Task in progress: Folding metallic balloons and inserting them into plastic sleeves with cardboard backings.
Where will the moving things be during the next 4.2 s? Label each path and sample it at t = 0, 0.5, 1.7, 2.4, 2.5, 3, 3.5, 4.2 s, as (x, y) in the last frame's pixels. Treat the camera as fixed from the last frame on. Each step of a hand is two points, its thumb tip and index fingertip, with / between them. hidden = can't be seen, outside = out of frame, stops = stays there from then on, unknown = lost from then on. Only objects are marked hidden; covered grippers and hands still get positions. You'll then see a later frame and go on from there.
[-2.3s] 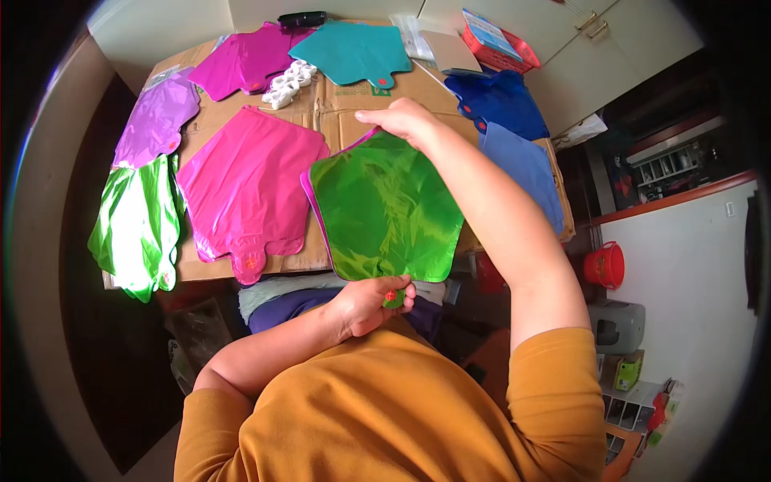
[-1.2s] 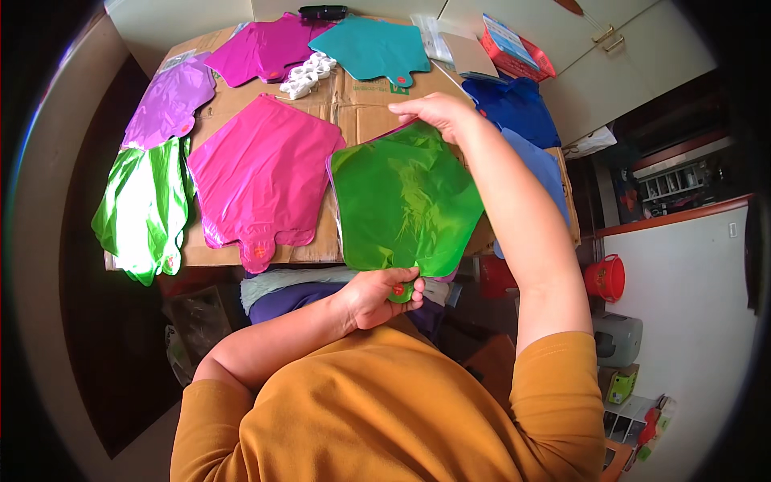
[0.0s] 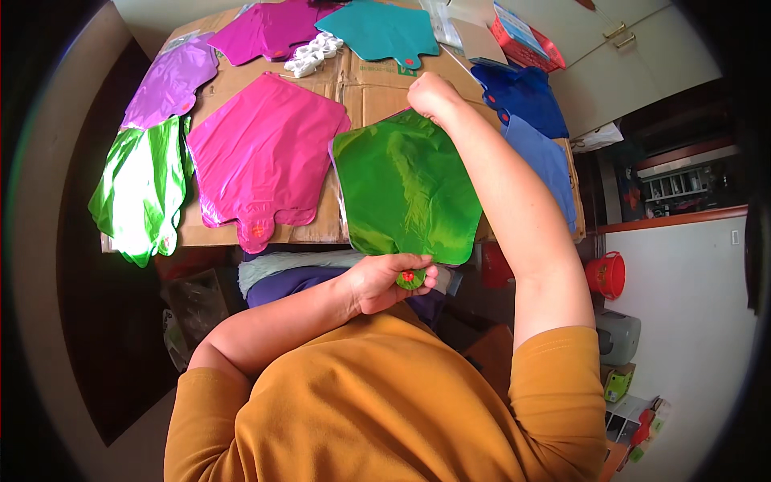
stack of green and pink foil balloons: (406, 188) (413, 188) (407, 186) (417, 179) (420, 169) (416, 184) stops
left hand: (426, 254)/(430, 259) (427, 249)/(433, 253) (427, 248)/(432, 250) (444, 242)/(441, 254) (454, 238)/(450, 254) (440, 246)/(443, 249) (435, 249)/(438, 254) (435, 250)/(436, 252)
right hand: (416, 100)/(417, 104) (405, 109)/(407, 110) (407, 104)/(400, 104) (418, 90)/(410, 88) (423, 76)/(415, 73) (420, 98)/(415, 96) (416, 86)/(420, 97) (417, 97)/(408, 95)

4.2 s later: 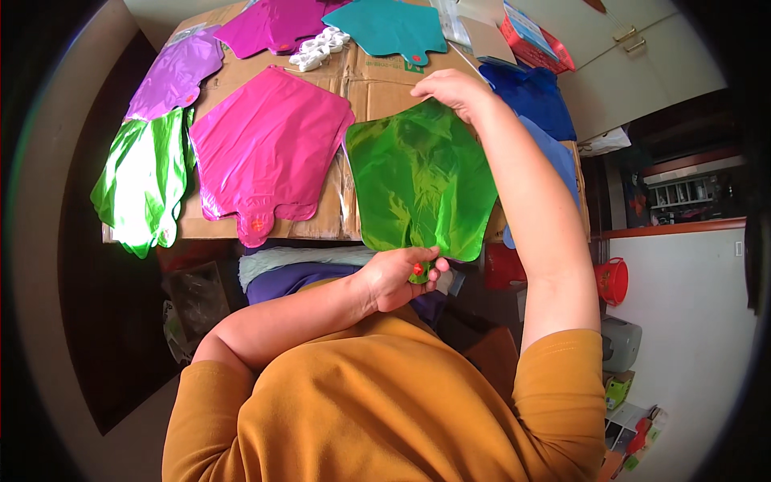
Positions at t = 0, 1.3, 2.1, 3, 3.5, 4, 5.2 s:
stack of green and pink foil balloons: (420, 181) (428, 175) (443, 179) (444, 180) (447, 182) stops
left hand: (437, 250)/(438, 251) (438, 242)/(438, 249) (437, 242)/(436, 245) (436, 241)/(437, 246) (387, 276)/(379, 277) (406, 211)/(428, 135) (410, 233)/(443, 150)
right hand: (423, 94)/(414, 92) (398, 215)/(390, 209) (419, 175)/(414, 167) (432, 193)/(433, 187) (433, 197)/(434, 189) (460, 209)/(455, 195) (426, 242)/(413, 244)

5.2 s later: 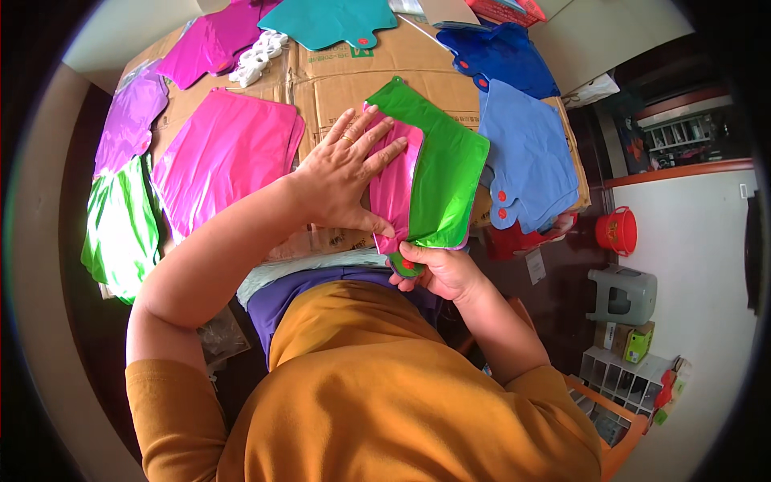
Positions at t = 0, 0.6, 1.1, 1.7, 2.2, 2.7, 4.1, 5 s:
stack of green and pink foil balloons: (419, 172) (417, 163) (400, 149) (382, 150) stops
left hand: (386, 232)/(406, 137) (388, 219)/(398, 127) (378, 213)/(385, 119) (376, 206)/(369, 93) (379, 208)/(376, 103) (383, 211)/(383, 110) (378, 214)/(377, 114) unknown
right hand: (405, 240)/(393, 242) (454, 152)/(457, 152) (440, 198)/(440, 159) (373, 148)/(378, 111) (386, 137)/(379, 98) (383, 131)/(391, 88) (370, 150)/(385, 91) (407, 279)/(389, 219)

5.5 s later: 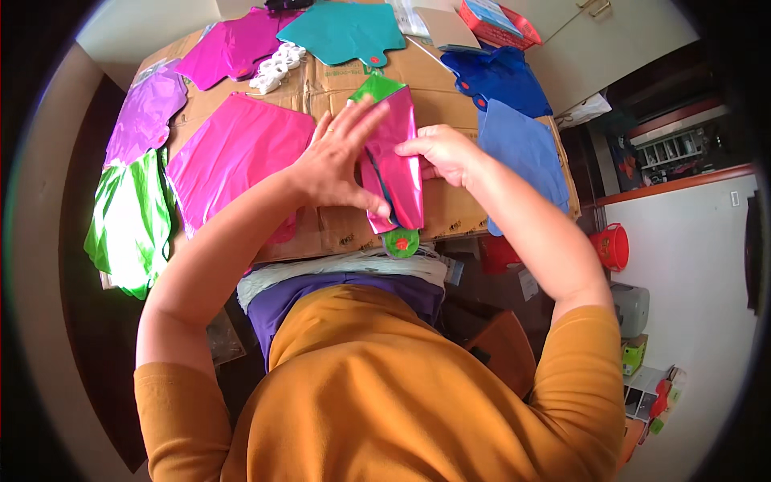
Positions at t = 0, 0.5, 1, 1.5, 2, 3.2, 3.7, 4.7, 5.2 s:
stack of green and pink foil balloons: (390, 161) (408, 170) (401, 183) (390, 164) (403, 162) (405, 164) stops
left hand: (384, 206)/(377, 101) (398, 183)/(403, 175) (393, 192)/(400, 181) (383, 197)/(366, 161) (375, 195)/(351, 146) (370, 176)/(364, 123) unknown
right hand: (396, 145)/(395, 147) (423, 183)/(408, 180) (418, 181)/(410, 182) (403, 179)/(422, 154) (430, 174)/(424, 162) (427, 180)/(420, 167) (428, 179)/(420, 166) (441, 153)/(443, 152) (438, 153)/(444, 145)

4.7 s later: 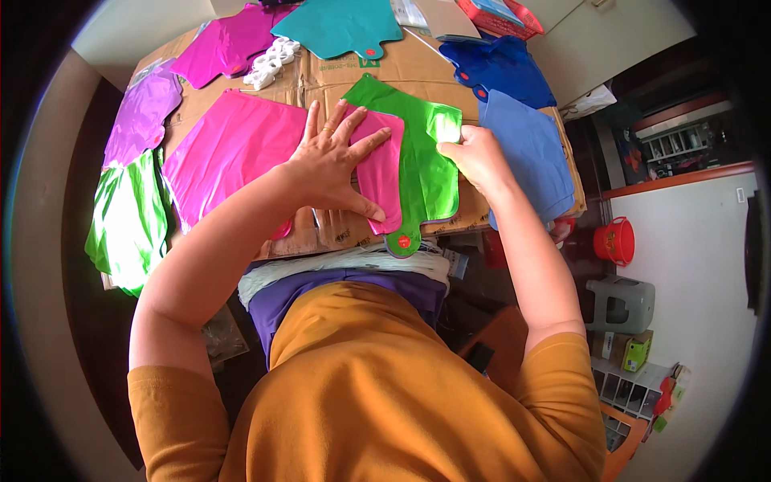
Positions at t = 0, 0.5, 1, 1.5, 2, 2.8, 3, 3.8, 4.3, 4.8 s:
stack of green and pink foil balloons: (401, 159) (398, 162) (385, 160) (387, 161) (386, 160) (389, 161) (385, 151) (419, 239) (387, 257) (381, 229)
left hand: (377, 217)/(385, 127) (379, 219)/(385, 128) (378, 214)/(381, 109) (379, 217)/(372, 117) (379, 218)/(371, 118) (375, 219)/(375, 118) (375, 193)/(348, 93) (376, 221)/(394, 219) (353, 208)/(373, 203) (369, 219)/(373, 221)
right hand: (440, 145)/(442, 144) (435, 145)/(442, 137) (380, 161)/(384, 143) (398, 146)/(386, 129) (379, 185)/(386, 109) (402, 132)/(398, 142) (392, 143)/(388, 143) (448, 230)/(436, 227) (399, 259)/(393, 217) (414, 231)/(389, 220)

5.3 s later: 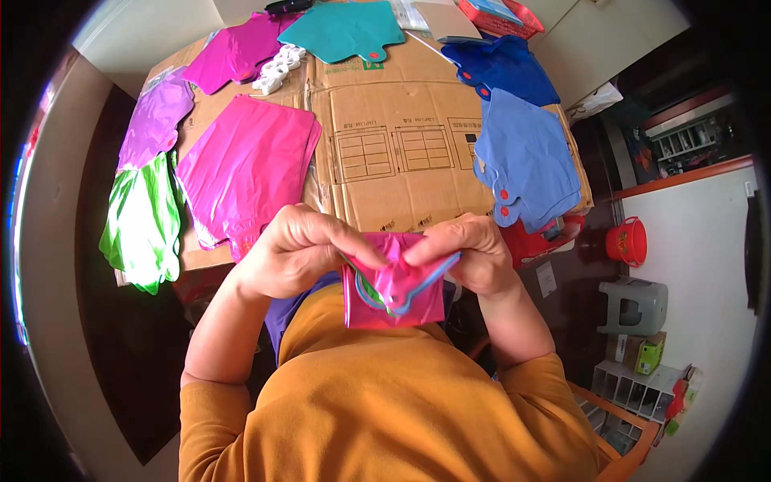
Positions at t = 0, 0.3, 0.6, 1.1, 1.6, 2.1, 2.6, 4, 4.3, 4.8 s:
stack of green and pink foil balloons: (394, 280) (381, 263) (392, 202) (392, 194) (477, 108) (523, 124) (563, 102) (368, 232) (366, 233) (373, 237)
cardboard backing card with blue barcode flap: (447, 20) (447, 20) (447, 20) (447, 20) (447, 20) (455, 20) (447, 23) (379, 199) (366, 217) (379, 221)
left hand: (352, 248)/(371, 263) (341, 223)/(358, 235) (359, 219)/(367, 200) (353, 194)/(357, 159) (405, 67)/(406, 65) (460, 38)/(449, 41) (426, 39)/(432, 35) (356, 245)/(357, 238) (361, 245)/(363, 242) (363, 249)/(365, 245)
right hand: (436, 259)/(412, 259) (418, 250)/(397, 211) (403, 217)/(398, 211) (399, 209)/(386, 192) (483, 117)/(480, 117) (528, 133)/(526, 125) (564, 114)/(560, 97) (365, 265)/(337, 237) (370, 234)/(347, 195) (377, 218)/(367, 209)

